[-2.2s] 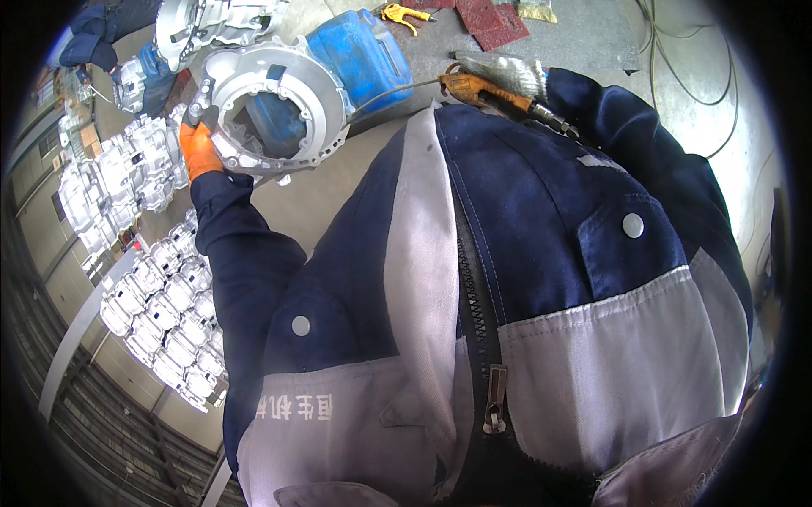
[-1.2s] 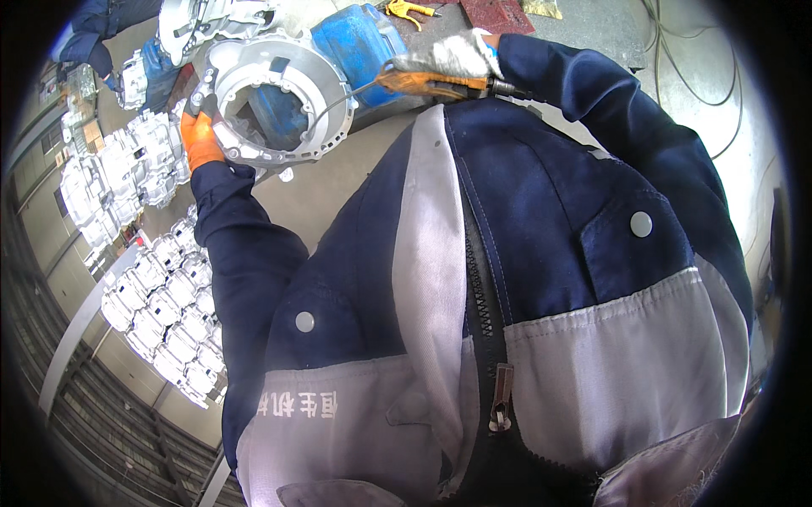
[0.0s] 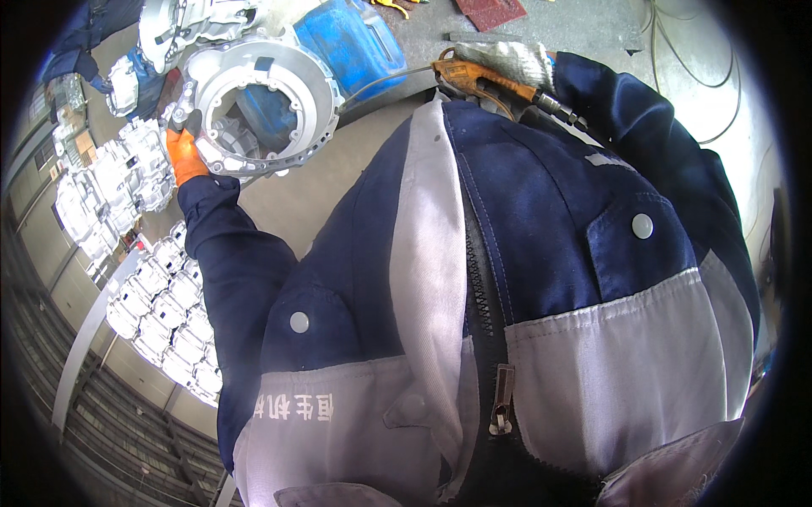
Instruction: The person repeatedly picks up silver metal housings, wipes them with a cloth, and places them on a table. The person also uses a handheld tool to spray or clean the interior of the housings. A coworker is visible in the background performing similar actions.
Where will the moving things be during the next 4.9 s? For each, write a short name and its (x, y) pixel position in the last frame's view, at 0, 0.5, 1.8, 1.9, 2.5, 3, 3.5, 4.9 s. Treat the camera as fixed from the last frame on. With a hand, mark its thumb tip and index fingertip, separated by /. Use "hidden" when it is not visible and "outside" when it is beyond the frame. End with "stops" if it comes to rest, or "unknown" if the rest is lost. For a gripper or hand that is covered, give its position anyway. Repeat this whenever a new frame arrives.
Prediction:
orange air gun with long nozzle: (477, 79) (472, 80) (471, 84) (471, 83) (457, 67) (454, 67) (458, 67) (437, 38)
right hand: (468, 64)/(449, 72) (463, 67)/(444, 69) (463, 57)/(451, 74) (459, 51)/(448, 70) (444, 32)/(430, 53) (437, 36)/(430, 57) (445, 36)/(435, 53) (433, 3)/(420, 30)

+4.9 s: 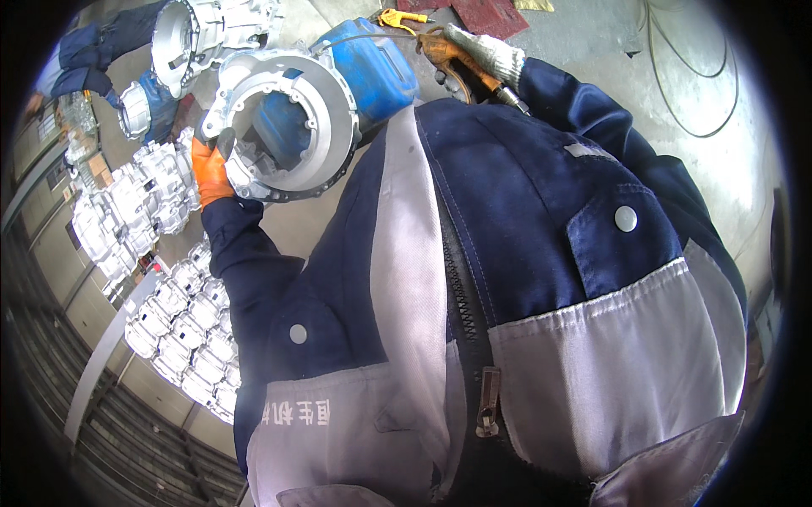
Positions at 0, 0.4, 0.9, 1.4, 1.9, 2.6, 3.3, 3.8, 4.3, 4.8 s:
orange air gun with long nozzle: (452, 57) (448, 51) (447, 48) (448, 46) (447, 47) (452, 53) (457, 51) (468, 74) (495, 73) (491, 81)
right hand: (446, 23)/(435, 50) (443, 16)/(429, 46) (436, 13)/(425, 45) (436, 15)/(425, 44) (436, 10)/(427, 40) (443, 18)/(431, 42) (441, 15)/(433, 45) (451, 52)/(446, 63) (477, 50)/(467, 66) (477, 53)/(461, 69)

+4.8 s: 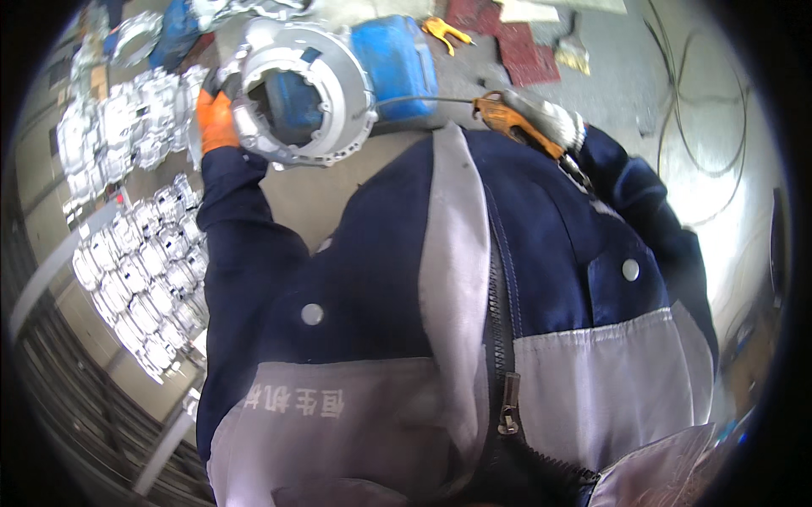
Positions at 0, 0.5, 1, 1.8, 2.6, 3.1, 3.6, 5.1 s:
silver metal housing: (301, 93) (313, 87) (314, 89) (203, 151) stops
orange air gun with long nozzle: (513, 123) (511, 85) (487, 45) (447, 63) (453, 106) (536, 43) (522, 114) (515, 68)
silver metal housing: (228, 6) (228, 6) (228, 6) (228, 6) (228, 6) (228, 6) (228, 6) (264, 62)
left hand: (233, 87)/(225, 74) (235, 103)/(227, 101) (268, 107)/(264, 92) (177, 140)/(175, 146) (200, 136)/(193, 146) (275, 114)/(267, 108) (254, 47)/(240, 41) (301, 79)/(294, 79)
right hand: (510, 95)/(489, 102) (511, 82)/(491, 84) (483, 57)/(473, 63) (421, 54)/(428, 72) (435, 94)/(441, 111) (524, 43)/(526, 61) (548, 106)/(513, 77) (527, 68)/(508, 61)

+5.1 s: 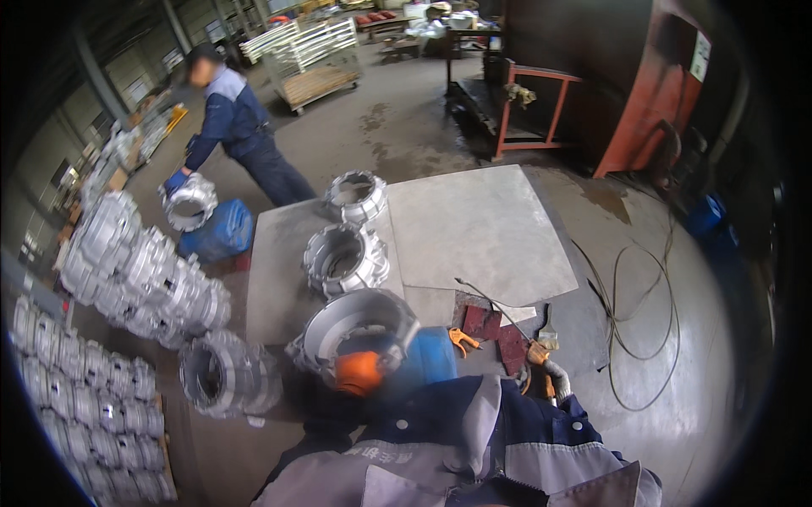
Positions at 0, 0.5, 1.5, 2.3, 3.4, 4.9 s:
orange air gun with long nozzle: (539, 363) (575, 350) (538, 377) (532, 378) (560, 371) (520, 378)
silver metal housing: (355, 340) (381, 362) (381, 357) (382, 357) (387, 371) (391, 377)
left hand: (380, 365)/(371, 363) (428, 380)/(418, 379) (395, 415)/(390, 406) (401, 411)/(391, 404) (399, 434)/(385, 417) (410, 420)/(403, 412)
right hand: (548, 361)/(533, 359) (586, 357)/(567, 336) (541, 356)/(524, 371) (534, 359)/(517, 372) (561, 354)/(541, 370) (523, 358)/(510, 369)

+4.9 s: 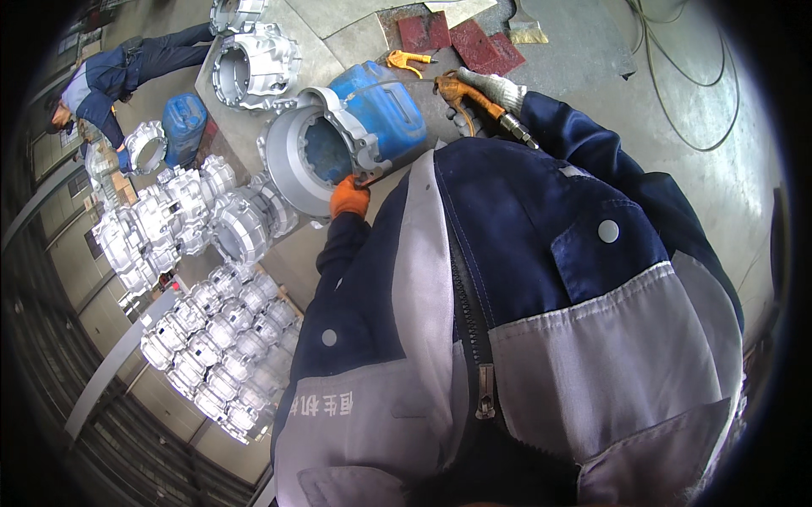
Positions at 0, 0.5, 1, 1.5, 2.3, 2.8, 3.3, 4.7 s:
orange air gun with long nozzle: (466, 98) (463, 98) (470, 99) (462, 97) (506, 112) (491, 109) (488, 108) (496, 114)
left hand: (365, 185)/(360, 177) (365, 189)/(360, 179) (364, 188)/(358, 179) (364, 186)/(359, 180) (361, 156)/(351, 153) (345, 161)/(332, 156) (345, 162)/(333, 156) (339, 155)/(325, 156)
right hand: (456, 71)/(447, 89) (454, 71)/(451, 87) (463, 73)/(455, 91) (453, 72)/(448, 91) (498, 79)/(485, 103) (483, 79)/(474, 104) (477, 80)/(470, 103) (486, 94)/(473, 105)

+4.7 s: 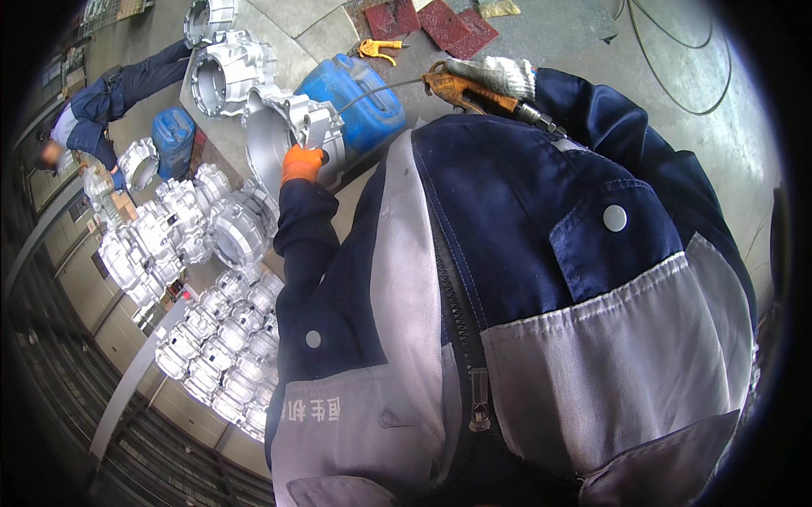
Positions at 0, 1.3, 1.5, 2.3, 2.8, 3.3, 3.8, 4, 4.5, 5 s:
orange air gun with long nozzle: (464, 91) (456, 95) (451, 95) (415, 77) (478, 62) (486, 50) (376, 61) (389, 71) (369, 81) (337, 51)
silver metal housing: (291, 142) (296, 149) (296, 149) (299, 154) (301, 149) (304, 136) (321, 118) (320, 116) (286, 146) (260, 176)
left hand: (318, 151)/(305, 153) (327, 175)/(320, 172) (329, 179)/(323, 174) (339, 179)/(331, 173) (353, 140)/(348, 140) (332, 104)/(330, 102) (272, 140)/(255, 144) (281, 140)/(270, 139) (254, 181)/(246, 184) (241, 177)/(231, 186)
right hand: (450, 72)/(441, 85) (437, 73)/(433, 88) (434, 73)/(426, 87) (392, 52)/(389, 72) (453, 38)/(452, 60) (457, 4)/(450, 40) (358, 32)/(342, 51) (378, 38)/(359, 51) (362, 47)/(336, 64) (306, 25)/(324, 53)

